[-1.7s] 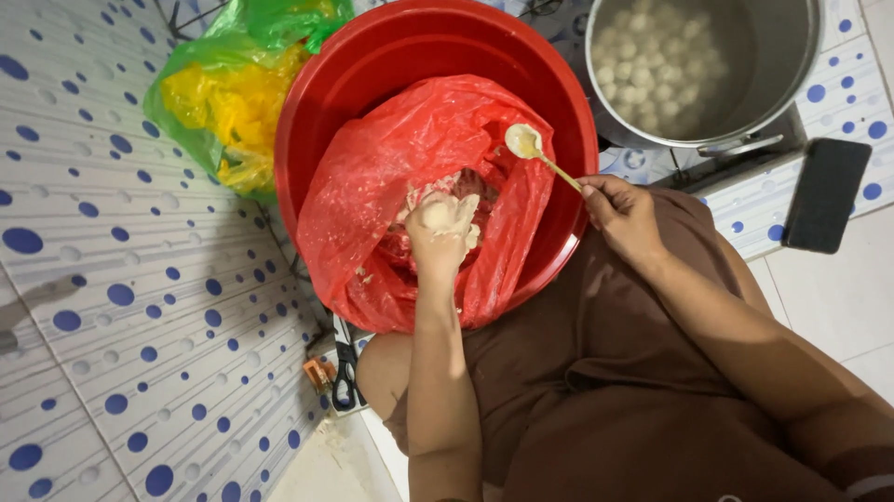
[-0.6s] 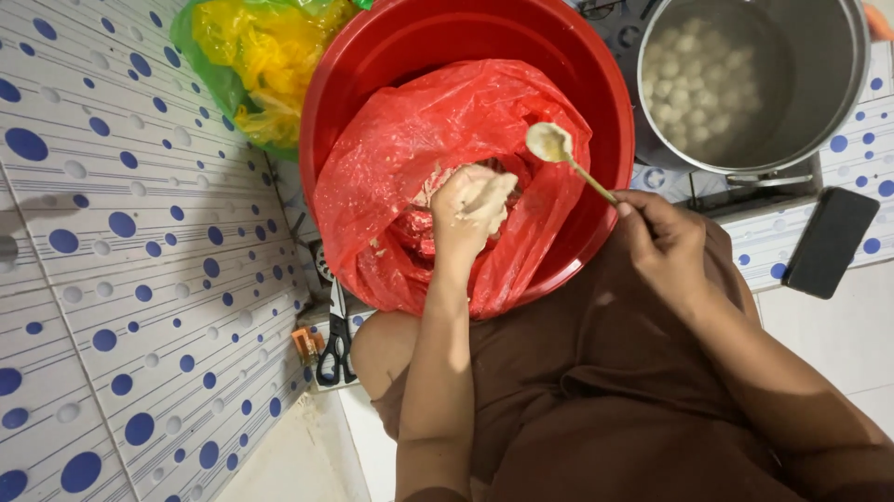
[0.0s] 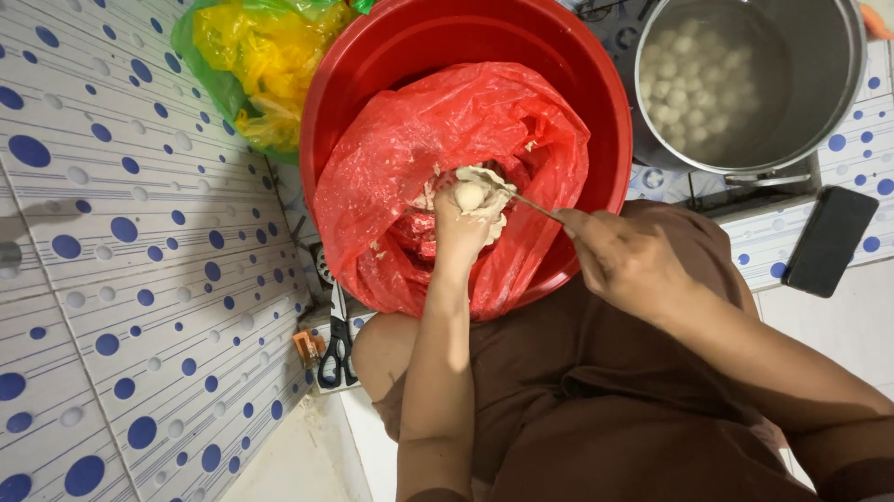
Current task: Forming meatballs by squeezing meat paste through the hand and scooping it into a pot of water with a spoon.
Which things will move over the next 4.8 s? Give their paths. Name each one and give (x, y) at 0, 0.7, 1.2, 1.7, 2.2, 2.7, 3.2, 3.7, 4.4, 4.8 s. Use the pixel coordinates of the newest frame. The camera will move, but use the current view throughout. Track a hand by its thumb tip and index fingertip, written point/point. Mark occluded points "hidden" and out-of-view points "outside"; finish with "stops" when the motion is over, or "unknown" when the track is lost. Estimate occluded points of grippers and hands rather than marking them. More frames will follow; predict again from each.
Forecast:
gold long-handled spoon: (517, 197) (672, 110) (598, 155) (548, 214) (591, 167) (600, 162) (603, 157) (600, 155) (526, 197) (531, 212)
lump of pale meat paste: (479, 205) (474, 197) (473, 198) (494, 189) (459, 199) (481, 195) (472, 200) stops
small pale meatball: (469, 197) (649, 84) hidden hidden hidden hidden hidden hidden hidden hidden
small pale meatball: hidden hidden hidden hidden hidden hidden hidden (467, 193) (469, 195) (496, 196)
left hand: (501, 189)/(495, 197) (491, 193)/(482, 201) (488, 177)/(471, 186) (502, 176)/(508, 174) (485, 185)/(464, 198) (514, 184)/(499, 173) (490, 181)/(486, 181) (498, 182)/(490, 188) (517, 206)/(494, 194) (496, 206)/(494, 194)
right hand: (573, 228)/(556, 217) (699, 139)/(693, 138) (630, 185)/(624, 182) (590, 223)/(577, 226) (633, 200)/(623, 193) (632, 197)/(626, 190) (634, 193)/(629, 186) (635, 194)/(630, 184) (571, 231)/(557, 219) (579, 233)/(567, 233)

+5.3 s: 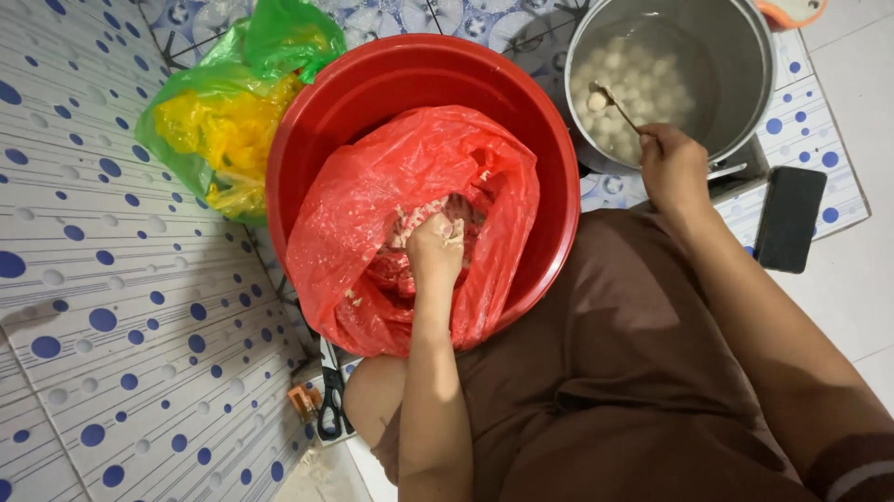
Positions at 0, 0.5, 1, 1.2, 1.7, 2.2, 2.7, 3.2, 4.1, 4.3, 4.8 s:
gold long-handled spoon: (619, 109) (539, 198) (488, 251) (478, 268) (482, 250) (537, 177) (536, 180) (536, 178) (482, 232) (475, 233) (493, 239)
lump of pale meat paste: (443, 233) (434, 233) (440, 233) (424, 240) (427, 234) (437, 241) (441, 242) (436, 238) (442, 244) (441, 245) (441, 237)
small pale meatball: hidden hidden hidden hidden hidden (432, 236) (438, 238) (436, 238) (433, 237) (432, 239) (459, 226)
left hand: (458, 225)/(451, 238) (468, 221)/(450, 229) (444, 213)/(447, 213) (378, 208)/(410, 221) (403, 212)/(419, 208) (489, 226)/(462, 233) (476, 233)/(458, 232) (466, 222)/(449, 210) (474, 235)/(451, 222) (477, 234)/(456, 228) (453, 242)/(449, 227)
right hand: (646, 136)/(640, 130) (577, 215)/(570, 212) (531, 253)/(517, 257) (525, 283)/(509, 277) (527, 266)/(503, 259) (589, 207)/(579, 197) (586, 208)/(576, 198) (587, 207)/(577, 196) (532, 259)/(516, 249) (523, 261)/(509, 252) (543, 253)/(531, 252)

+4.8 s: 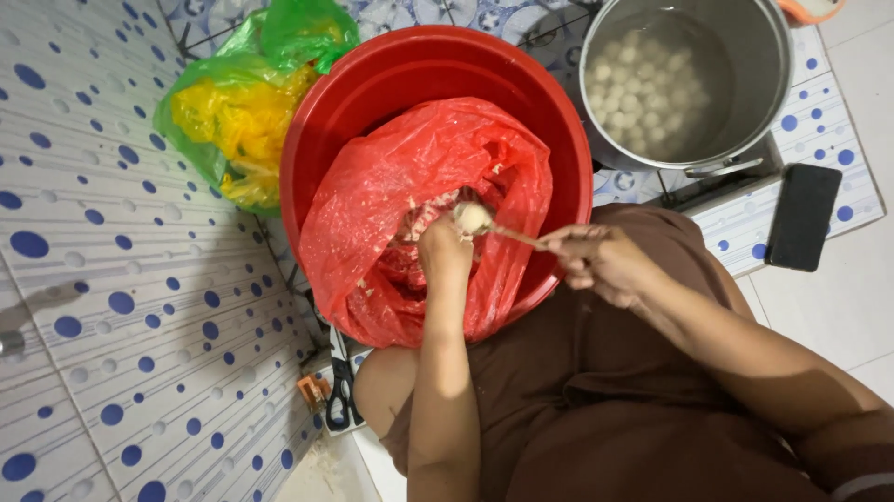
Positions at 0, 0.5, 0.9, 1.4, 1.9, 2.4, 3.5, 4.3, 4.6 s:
gold long-handled spoon: (506, 231) (628, 98) (639, 79) (638, 116) (509, 274) (523, 308) (821, 174) (829, 193) (696, 214)
lump of pale meat paste: (451, 230) (452, 229) (450, 232) (435, 248) (459, 282) (452, 266) (429, 269) (436, 257) (432, 235)
small pale meatball: (472, 218) (606, 90) hidden hidden hidden hidden hidden hidden hidden
left hand: (464, 236)/(459, 221) (467, 223)/(459, 233) (468, 223)/(458, 234) (435, 218)/(443, 246) (408, 231)/(435, 283) (428, 240)/(413, 225) (436, 245)/(430, 247) (447, 239)/(444, 240) (449, 236)/(439, 234)
right hand: (555, 246)/(543, 245) (646, 114)/(644, 112) (661, 101)/(657, 102) (673, 140)/(660, 158) (553, 291)/(539, 289) (564, 337)/(547, 326) (817, 221)/(806, 224) (821, 239)/(811, 237) (726, 263)/(698, 263)

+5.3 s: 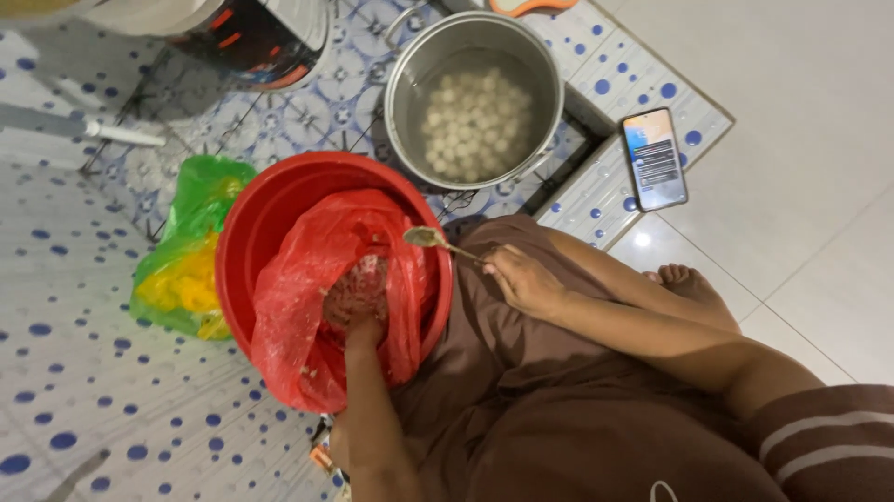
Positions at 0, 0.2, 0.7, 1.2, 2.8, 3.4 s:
lump of pale meat paste: hidden hidden hidden hidden (322, 344) (326, 315)
left hand: (376, 316)/(374, 316) (380, 313)/(374, 307) (368, 297)/(362, 298) (360, 301)/(352, 297) (336, 324)/(311, 307) (338, 298)/(334, 307)

